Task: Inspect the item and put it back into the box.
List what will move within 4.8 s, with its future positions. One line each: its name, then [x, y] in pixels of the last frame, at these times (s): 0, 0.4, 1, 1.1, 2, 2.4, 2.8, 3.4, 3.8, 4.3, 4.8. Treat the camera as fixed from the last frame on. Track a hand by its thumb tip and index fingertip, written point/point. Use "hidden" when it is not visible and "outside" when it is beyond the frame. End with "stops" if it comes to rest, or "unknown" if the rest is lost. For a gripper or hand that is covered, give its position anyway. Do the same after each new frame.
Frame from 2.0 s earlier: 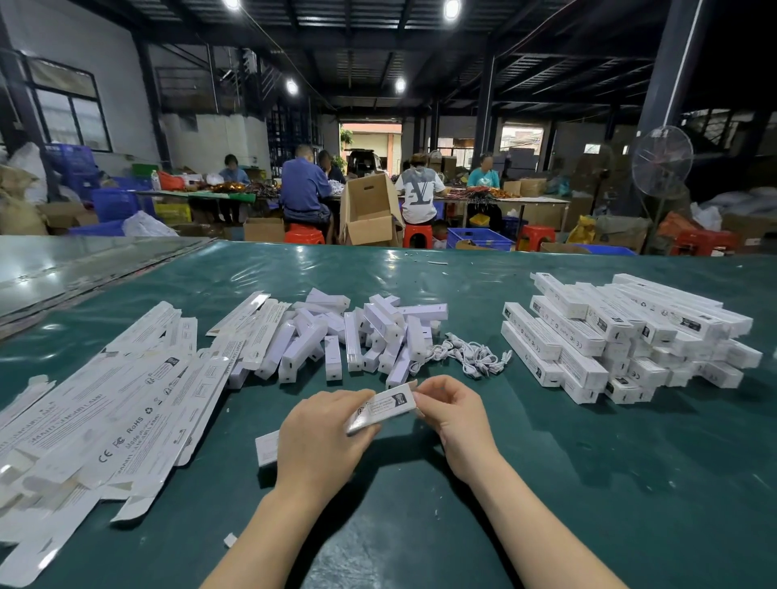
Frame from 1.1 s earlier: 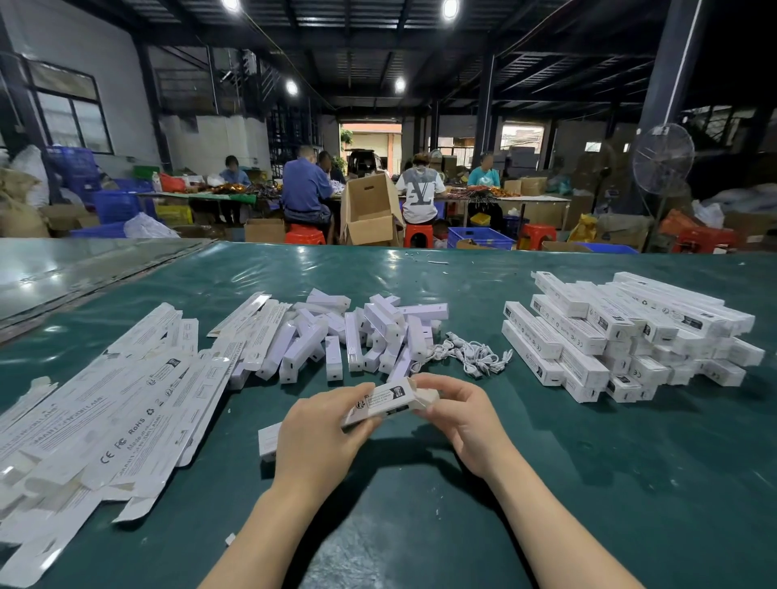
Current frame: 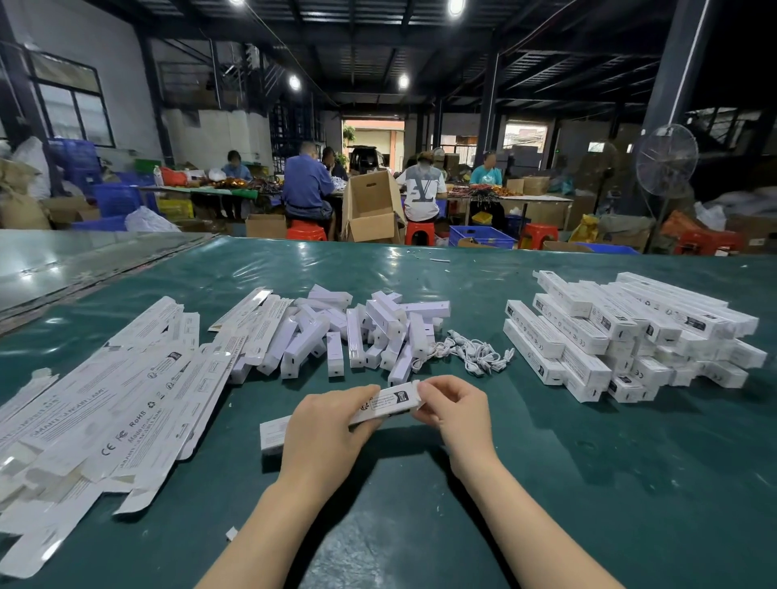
white printed lamp box: [340, 415] [338, 418] [310, 405] [315, 409] [580, 280] [610, 293] stops
white printed lamp box: [178, 421] [178, 421] [178, 421] [178, 421] [178, 421] [178, 421] [178, 421] [202, 411] [367, 350] [445, 388] [452, 379]
white printed lamp box: [209, 398] [209, 398] [209, 398] [209, 398] [209, 398] [209, 398] [209, 398] [232, 370] [233, 382] stops
left hand: [379, 419]/[380, 386] [375, 425]/[377, 394] [350, 400]/[344, 368] [357, 411]/[354, 378] [339, 398]/[349, 399] [344, 403]/[356, 404] [309, 399]/[319, 391] [232, 419]/[218, 381] [364, 398]/[349, 345] [393, 420]/[386, 398] [370, 393]/[367, 387]
right hand: [416, 386]/[413, 392] [413, 389]/[411, 399] [368, 408]/[369, 355] [383, 408]/[377, 364] [582, 314]/[590, 302] [568, 337]/[564, 316] [427, 420]/[415, 421] [428, 418]/[418, 421] [403, 395]/[406, 384] [449, 368]/[453, 375] [461, 369]/[450, 360]

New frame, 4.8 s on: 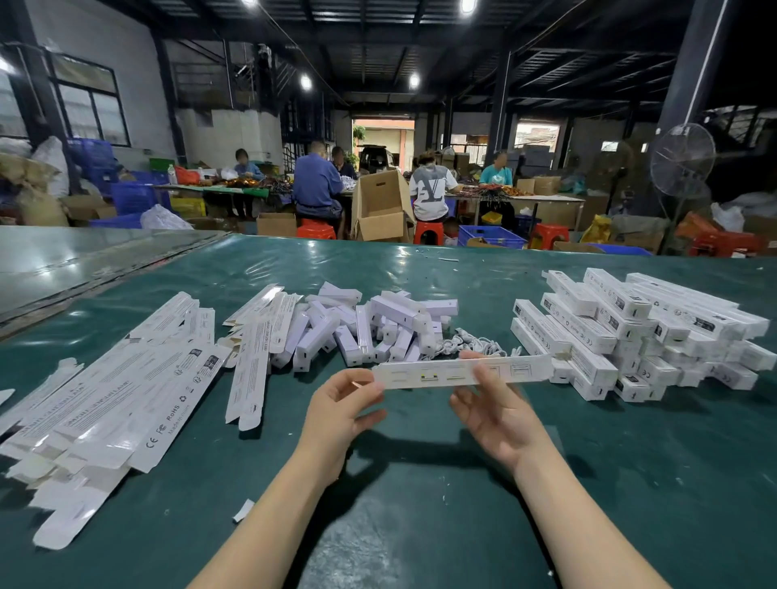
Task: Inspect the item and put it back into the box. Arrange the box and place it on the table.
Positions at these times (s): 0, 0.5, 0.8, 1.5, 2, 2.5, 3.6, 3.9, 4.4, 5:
white printed lamp box: [459, 373] [450, 380] [450, 379] [462, 380] [470, 378] [461, 381] [464, 377] [464, 377] [488, 369] [509, 367]
left hand: [379, 387]/[376, 380] [362, 373]/[365, 374] [362, 373]/[369, 363] [366, 372]/[369, 367] [384, 384]/[384, 381] [368, 375]/[369, 375] [371, 361]/[373, 370] [368, 363]/[380, 365] [390, 370]/[409, 339] [456, 467]/[476, 446]
right hand: [468, 365]/[457, 356] [462, 401]/[441, 359] [448, 398]/[440, 358] [459, 412]/[444, 364] [466, 357]/[444, 368] [449, 375]/[430, 369] [474, 385]/[434, 362] [471, 386]/[432, 361] [506, 375]/[467, 354] [509, 347]/[483, 359]

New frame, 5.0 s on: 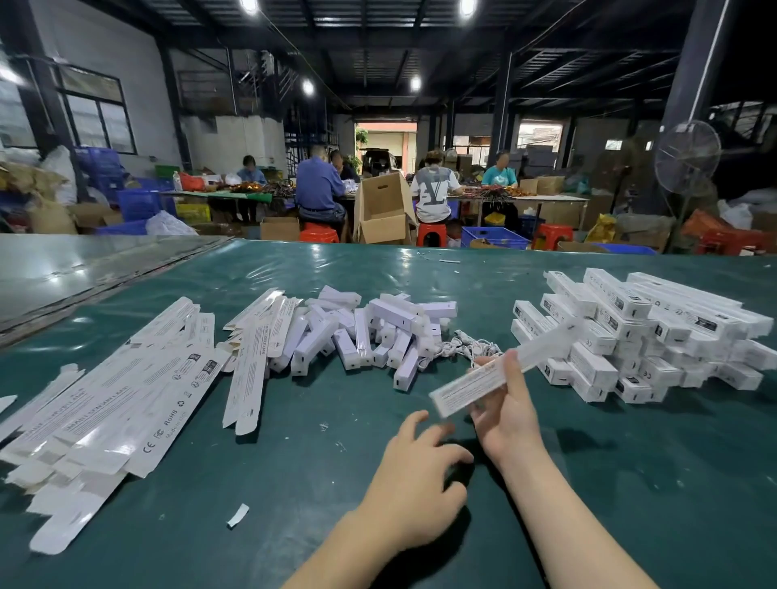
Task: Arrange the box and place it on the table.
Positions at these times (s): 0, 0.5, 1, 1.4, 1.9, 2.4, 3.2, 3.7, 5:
white printed lamp box: [504, 369] [503, 356] [441, 357] [438, 397] [436, 407] [440, 403] [439, 409] [437, 410] [343, 403]
pale lavender bar lamp: [407, 367] [412, 362] [374, 402] [296, 352] [310, 371] [314, 376] [331, 365] [350, 388] hidden
left hand: [452, 470]/[473, 449] [423, 401]/[412, 379] [370, 402]/[358, 391] [288, 369]/[297, 370] [339, 373]/[347, 369] [341, 380]/[353, 378] [361, 381]/[336, 373] [363, 385]/[330, 363] [368, 378]/[361, 373]
right hand: [505, 349]/[479, 361] [515, 345]/[479, 351] [441, 359]/[453, 363] [422, 386]/[444, 409] [411, 395]/[424, 409] [415, 389]/[422, 397] [410, 398]/[417, 402] [408, 399]/[421, 405] [434, 411]/[430, 386]

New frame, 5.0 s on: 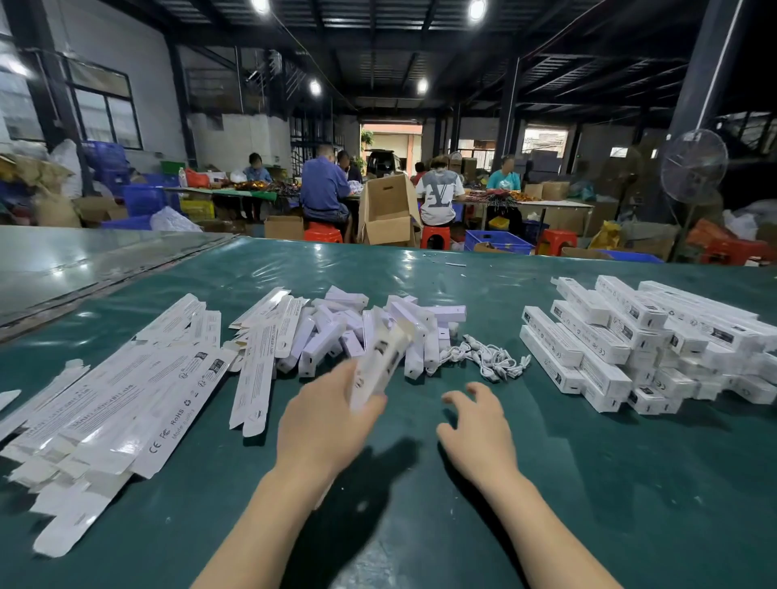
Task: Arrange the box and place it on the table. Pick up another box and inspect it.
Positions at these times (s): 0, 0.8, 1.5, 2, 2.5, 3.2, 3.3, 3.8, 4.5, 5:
white printed lamp box: [354, 407] [360, 445] [357, 445] [345, 445] stops
coiled white cable: hidden [488, 369] [449, 418] [451, 422] [448, 415] [440, 426] [437, 426] hidden hidden hidden
left hand: [380, 382]/[374, 377] [386, 441]/[365, 436] [394, 440]/[393, 391] [381, 433]/[394, 382] [390, 429]/[395, 393] [402, 442]/[406, 414] stops
right hand: [445, 417]/[440, 391] [463, 384]/[476, 382] [445, 407]/[443, 414] [441, 421]/[437, 413] [441, 421]/[452, 423] [436, 433]/[427, 430] [436, 437]/[434, 433] [439, 442]/[427, 435] [434, 449]/[425, 443] [432, 442]/[418, 438]

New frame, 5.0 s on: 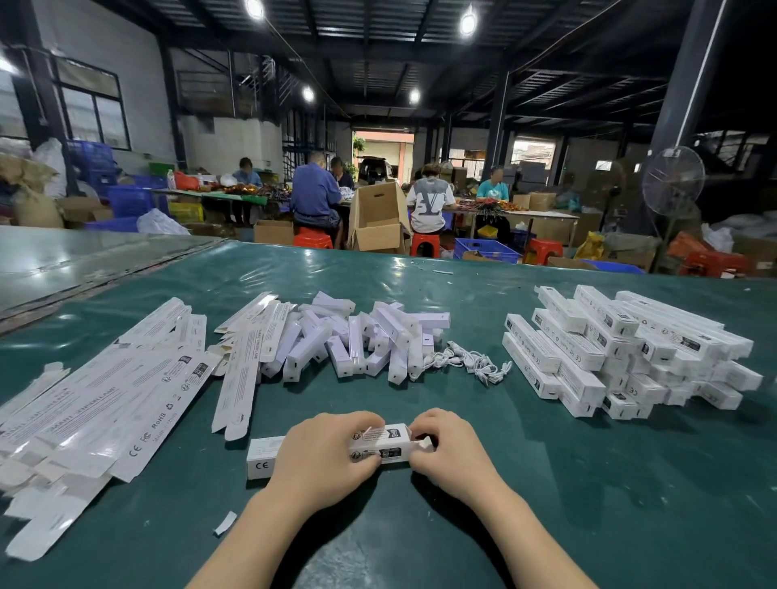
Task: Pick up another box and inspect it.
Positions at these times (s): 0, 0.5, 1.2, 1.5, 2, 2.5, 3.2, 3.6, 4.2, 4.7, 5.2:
white printed lamp box: [330, 451] [330, 444] [337, 432] [318, 439] [336, 423] [327, 428] [325, 429] [320, 431] [315, 435] [325, 437] [371, 451]
left hand: [380, 447]/[387, 417] [379, 442]/[390, 411] [382, 442]/[387, 406] [369, 447]/[387, 419] [390, 430]/[391, 379] [406, 421]/[412, 392] [398, 427]/[419, 397] [392, 431]/[409, 416] [405, 435]/[397, 371] [414, 431]/[414, 361] [465, 461]/[461, 418]
right hand: [412, 446]/[399, 443] [413, 437]/[405, 441] [412, 422]/[416, 417] [398, 431]/[404, 439] [434, 382]/[418, 396] [423, 388]/[397, 393] [417, 389]/[387, 392] [410, 396]/[388, 404] [394, 418]/[394, 414] [390, 430]/[405, 415] [434, 458]/[402, 423]

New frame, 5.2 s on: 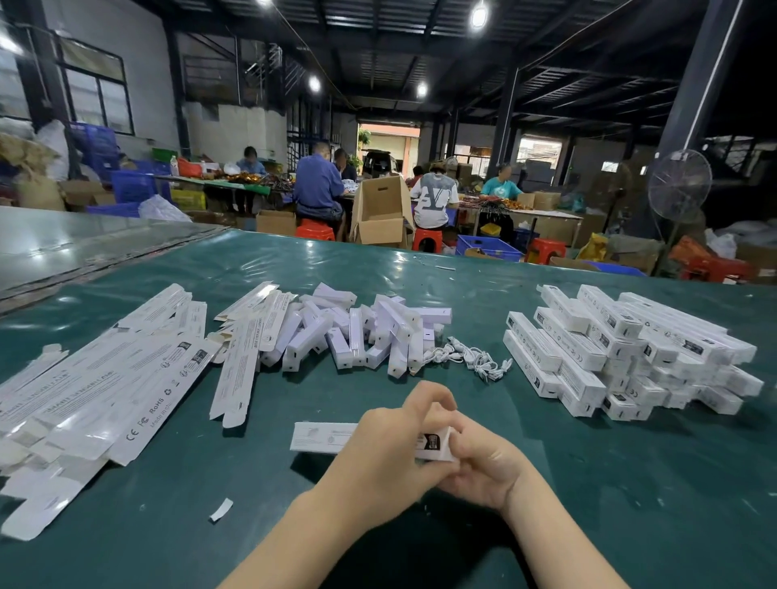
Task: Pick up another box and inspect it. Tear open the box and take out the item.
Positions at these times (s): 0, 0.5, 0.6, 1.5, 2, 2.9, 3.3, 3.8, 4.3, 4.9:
white printed lamp box: [371, 442] [301, 418] [299, 422] [537, 346] [545, 332] stops
white printed lamp box: [237, 370] [237, 370] [237, 370] [237, 370] [237, 370] [240, 307] [458, 387] [470, 393] [475, 391] [489, 389]
left hand: [463, 455]/[461, 412] [379, 416]/[397, 341] [379, 431]/[402, 348] [401, 448]/[399, 365] [385, 435]/[396, 398] [224, 353]/[220, 333] [384, 438]/[416, 425] [384, 420]/[389, 398] [396, 416]/[399, 413] [403, 438]/[403, 437]
right hand: [433, 452]/[401, 416] [370, 415]/[360, 393] [374, 433]/[355, 410] [542, 378]/[556, 376] [494, 412]/[480, 399] [435, 426]/[419, 417] [434, 391]/[418, 379] [424, 406]/[416, 395] [429, 403]/[418, 394] [462, 387]/[438, 394]

